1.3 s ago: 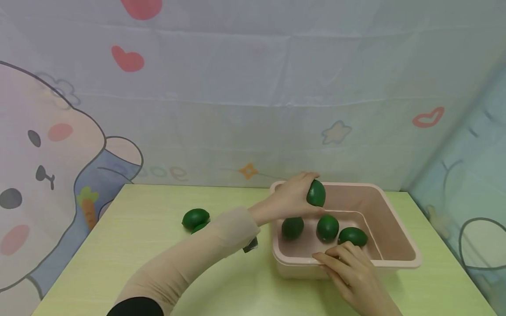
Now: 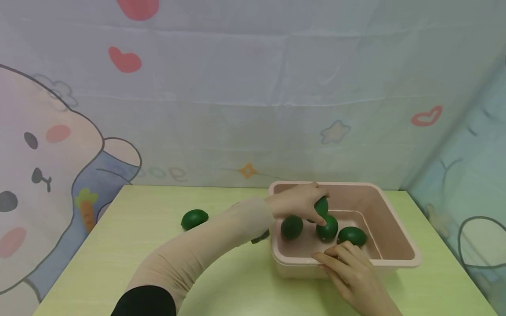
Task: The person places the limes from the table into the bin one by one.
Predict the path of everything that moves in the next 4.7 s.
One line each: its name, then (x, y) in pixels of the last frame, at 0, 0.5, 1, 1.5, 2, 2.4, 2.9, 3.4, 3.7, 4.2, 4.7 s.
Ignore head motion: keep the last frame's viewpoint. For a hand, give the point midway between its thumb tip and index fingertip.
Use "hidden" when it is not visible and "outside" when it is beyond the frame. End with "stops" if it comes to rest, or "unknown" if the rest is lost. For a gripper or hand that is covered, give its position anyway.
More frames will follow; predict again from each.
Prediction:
green lime: (320, 207) (297, 246) stops
left hand: (322, 207) (325, 203) (317, 197) (305, 192) (293, 196) (284, 199) (264, 202) (250, 212) (241, 216) (227, 215) (218, 221)

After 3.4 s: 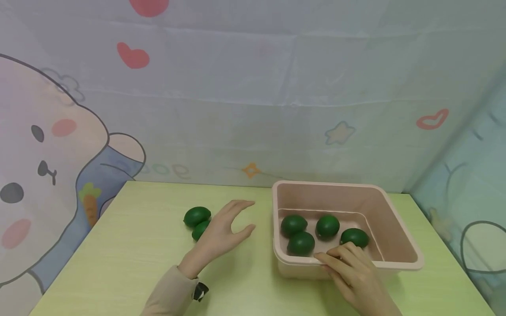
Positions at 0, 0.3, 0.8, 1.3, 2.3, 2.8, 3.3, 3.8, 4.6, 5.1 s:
green lime: (202, 231) (202, 231) (202, 231) (202, 231) (206, 232) (213, 238) (216, 241) (216, 238) (220, 232) (222, 228)
left hand: (253, 211) (245, 215) (230, 213) (221, 219) (212, 227) (217, 233) (220, 235) (221, 233) (225, 226) (228, 223)

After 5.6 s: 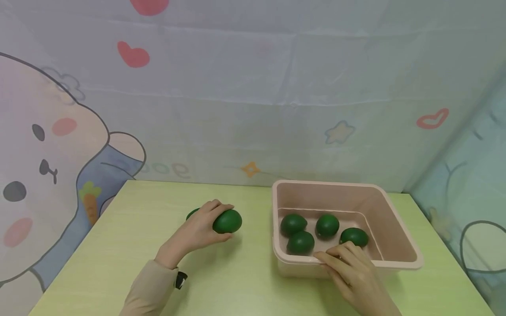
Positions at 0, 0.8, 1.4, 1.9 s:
green lime: (227, 221) (233, 210) (244, 197) (259, 192)
left hand: (233, 219) (239, 208) (250, 195) (262, 191)

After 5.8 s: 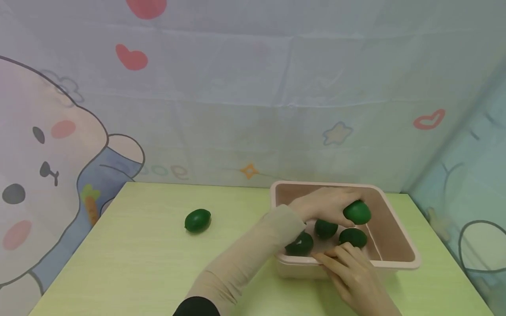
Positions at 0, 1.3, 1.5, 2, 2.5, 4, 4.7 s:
green lime: (357, 212) (321, 235) stops
left hand: (352, 211) (355, 205) (353, 199) (349, 178) (336, 166) (253, 179) (223, 189)

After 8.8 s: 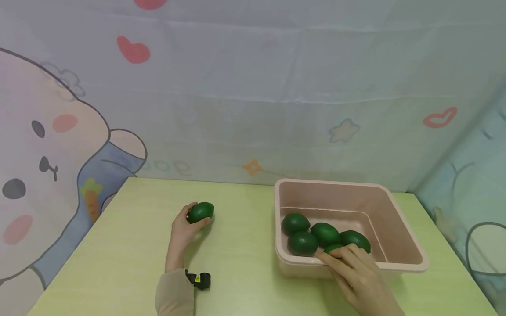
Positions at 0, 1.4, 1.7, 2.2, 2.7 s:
green lime: (201, 212) (219, 197) (226, 194) (235, 187) (245, 182)
left hand: (204, 207) (222, 192) (229, 189) (238, 184) (247, 178)

